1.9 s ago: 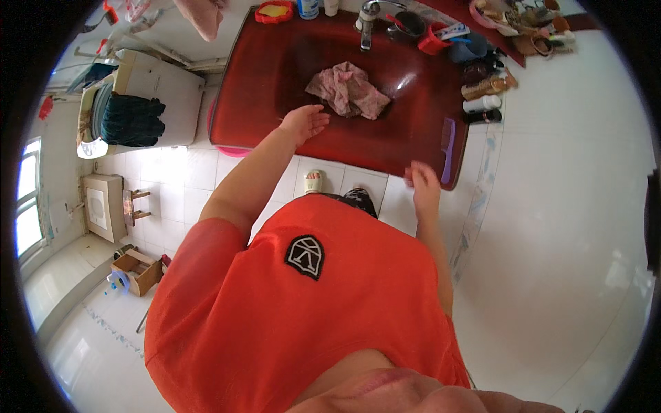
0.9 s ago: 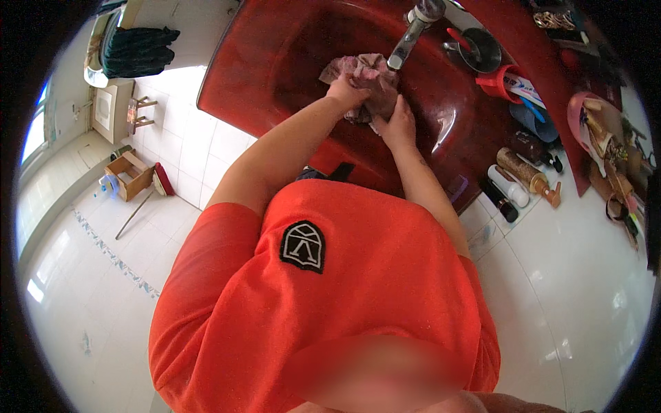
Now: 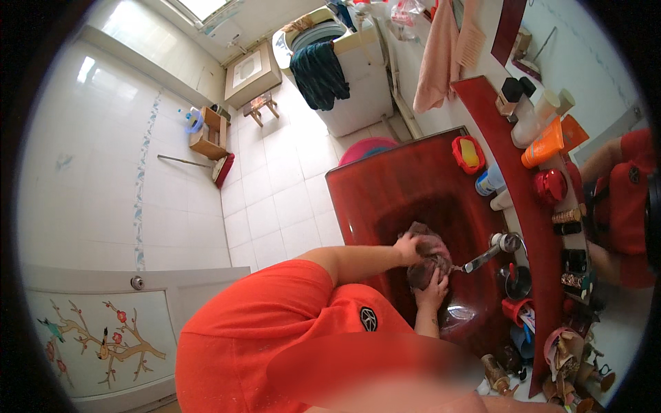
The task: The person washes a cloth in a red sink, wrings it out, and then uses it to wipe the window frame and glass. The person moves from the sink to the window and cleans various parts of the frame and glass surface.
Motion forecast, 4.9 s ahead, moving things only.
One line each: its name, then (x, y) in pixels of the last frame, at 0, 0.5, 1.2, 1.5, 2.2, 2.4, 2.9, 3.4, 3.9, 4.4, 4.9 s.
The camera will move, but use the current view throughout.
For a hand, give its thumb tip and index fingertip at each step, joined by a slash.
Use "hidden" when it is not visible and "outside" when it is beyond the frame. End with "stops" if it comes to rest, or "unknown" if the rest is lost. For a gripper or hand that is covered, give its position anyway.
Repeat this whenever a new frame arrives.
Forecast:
pink cloth: (429, 256) (435, 272) (431, 267) (432, 256) (436, 276) (430, 256) (424, 257) (428, 249) (432, 267) (427, 256) (428, 265)
left hand: (421, 257)/(422, 241) (442, 253)/(439, 239) (442, 268)/(449, 262) (421, 255)/(414, 240) (431, 261)/(432, 255) (415, 249)/(416, 230) (434, 247)/(443, 252) (418, 250)/(410, 245) (435, 250)/(439, 251) (427, 247)/(426, 257) (431, 245)/(428, 243)
right hand: (416, 287)/(438, 268) (446, 288)/(458, 280) (428, 272)/(430, 275) (441, 289)/(461, 273) (453, 276)/(457, 275) (429, 285)/(446, 267) (419, 261)/(424, 263) (418, 278)/(429, 269) (451, 262)/(447, 262) (411, 265)/(420, 260) (446, 265)/(454, 264)

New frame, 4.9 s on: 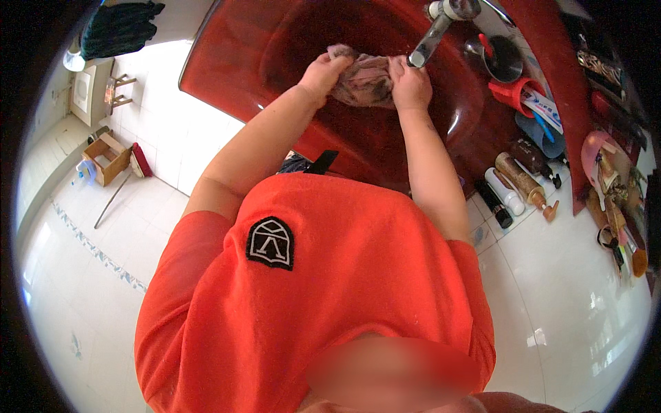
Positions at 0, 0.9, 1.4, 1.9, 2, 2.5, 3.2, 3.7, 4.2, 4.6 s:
pink cloth: (364, 78) (359, 64) (344, 65) (365, 71) (356, 64) (328, 118) (356, 68) (360, 69) (354, 64) (353, 67)
left hand: (349, 56)/(347, 55) (345, 58)/(344, 51) (336, 53)/(358, 66) (342, 51)/(337, 48) (327, 63)/(315, 51) (332, 54)/(343, 50) (354, 64)/(354, 63) (346, 47)/(349, 41) (336, 47)/(363, 62) (336, 57)/(335, 46)
right hand: (386, 67)/(397, 60) (378, 59)/(393, 62) (330, 102)/(332, 89) (394, 75)/(410, 64) (379, 87)/(395, 65) (316, 85)/(324, 82) (346, 91)/(351, 82) (385, 68)/(399, 60) (320, 98)/(329, 85) (374, 55)/(388, 50)

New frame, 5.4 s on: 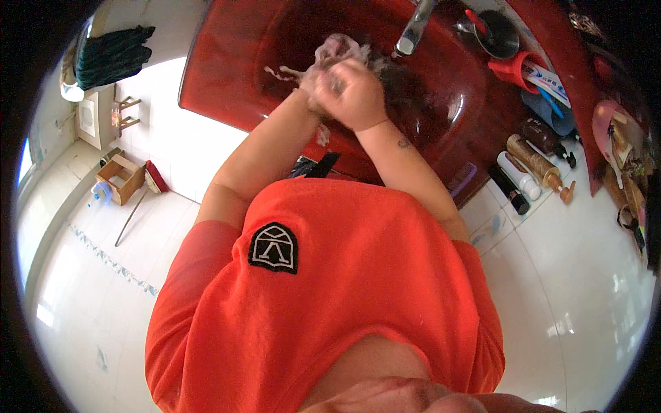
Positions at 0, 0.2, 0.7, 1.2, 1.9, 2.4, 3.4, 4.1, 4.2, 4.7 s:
pink cloth: (336, 57) (355, 69) (354, 60) (331, 58) (357, 60) (337, 54) (337, 73) (299, 68) (298, 70) (281, 75)
left hand: (336, 58)/(350, 51) (342, 58)/(345, 54) (340, 90)/(336, 63) (325, 58)/(351, 52) (334, 94)/(350, 70) (341, 49)/(351, 45) (324, 56)/(330, 40) (269, 44)/(282, 37) (269, 47)/(278, 38) (255, 55)/(260, 45)
right hand: (319, 80)/(330, 75) (373, 53)/(379, 54) (378, 98)/(376, 77) (298, 79)/(313, 78) (376, 90)/(382, 61) (313, 93)/(318, 71) (363, 54)/(358, 49) (457, 27)/(472, 22) outside (419, 59)/(425, 47)

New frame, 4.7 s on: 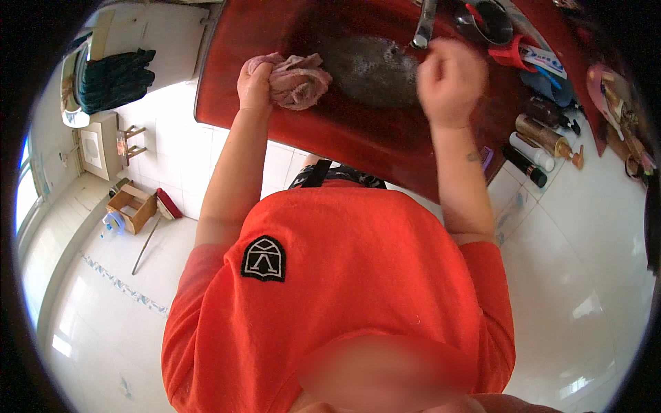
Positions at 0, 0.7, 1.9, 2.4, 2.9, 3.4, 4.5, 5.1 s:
pink cloth: (296, 82) (299, 83) (364, 107) (445, 70) (319, 14) (298, 107) (358, 93) (287, 87)
left hand: (269, 64)/(272, 54) (274, 63)/(276, 55) (353, 72)/(348, 53) (276, 79)/(254, 51) (281, 86)/(259, 55) (253, 74)/(255, 57) (329, 95)/(318, 64) (278, 82)/(274, 64)
right hand: (431, 52)/(434, 41) (383, 76)/(380, 73) (382, 101)/(374, 77) (446, 71)/(469, 73) (318, 19)/outside (311, 131)/(298, 104) (350, 101)/(360, 76) outside

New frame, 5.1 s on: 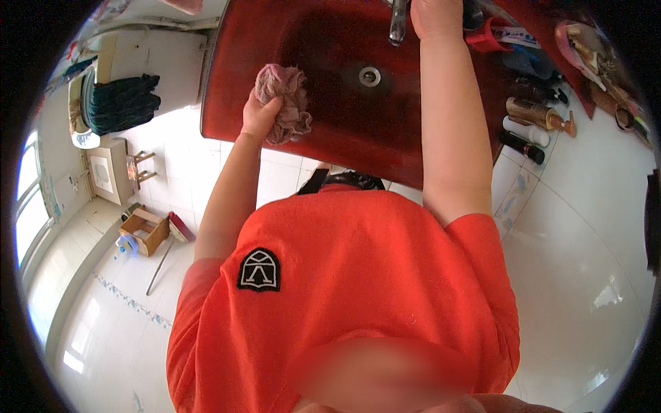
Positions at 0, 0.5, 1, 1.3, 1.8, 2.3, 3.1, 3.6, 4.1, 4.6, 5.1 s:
pink cloth: (285, 101) (288, 101) (328, 96) (327, 94) (327, 95) (327, 95) (319, 98) stops
left hand: (277, 98)/(271, 81) (289, 102)/(281, 85) (331, 92)/(317, 79) (329, 92)/(318, 78) (329, 92)/(317, 80) (327, 95)/(314, 81) (317, 93)/(306, 81) stops
right hand: outside (371, 77)/(369, 67) (375, 78)/(375, 74) (375, 74)/(376, 74) (377, 80)/(376, 75) (374, 83)/(374, 75) (375, 80)/(373, 75) (349, 89)/(344, 83) (359, 92)/(355, 78) (357, 101)/(362, 79) (354, 105)/(364, 81)

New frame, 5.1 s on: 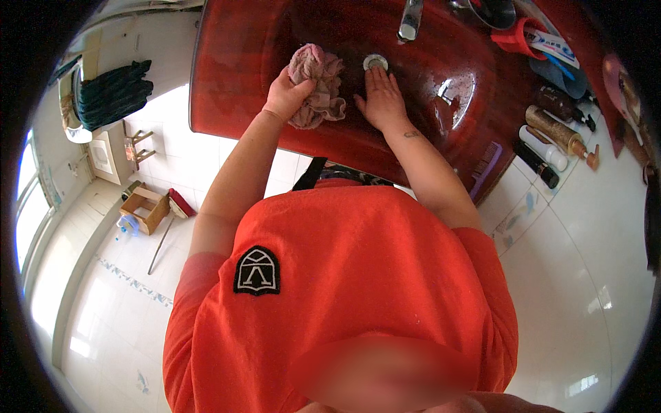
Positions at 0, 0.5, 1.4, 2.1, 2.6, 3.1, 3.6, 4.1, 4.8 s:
pink cloth: (316, 86) (314, 84) (337, 68) (345, 81) (336, 91) (355, 79) (386, 64) (380, 86) (402, 92)
left hand: (312, 80)/(304, 65) (313, 73)/(306, 63) (274, 49)/(295, 42) (317, 95)/(319, 45) (284, 70)/(265, 23) (281, 50)/(271, 17) (336, 71)/(320, 44) (335, 78)/(346, 78) (274, 50)/(280, 28)
right hand: (357, 94)/(370, 68) (353, 89)/(366, 68) (402, 96)/(409, 79) (341, 107)/(352, 88) (409, 89)/(403, 93) (438, 81)/(443, 77) (363, 94)/(379, 95) (409, 89)/(394, 82) (505, 128)/(513, 96)

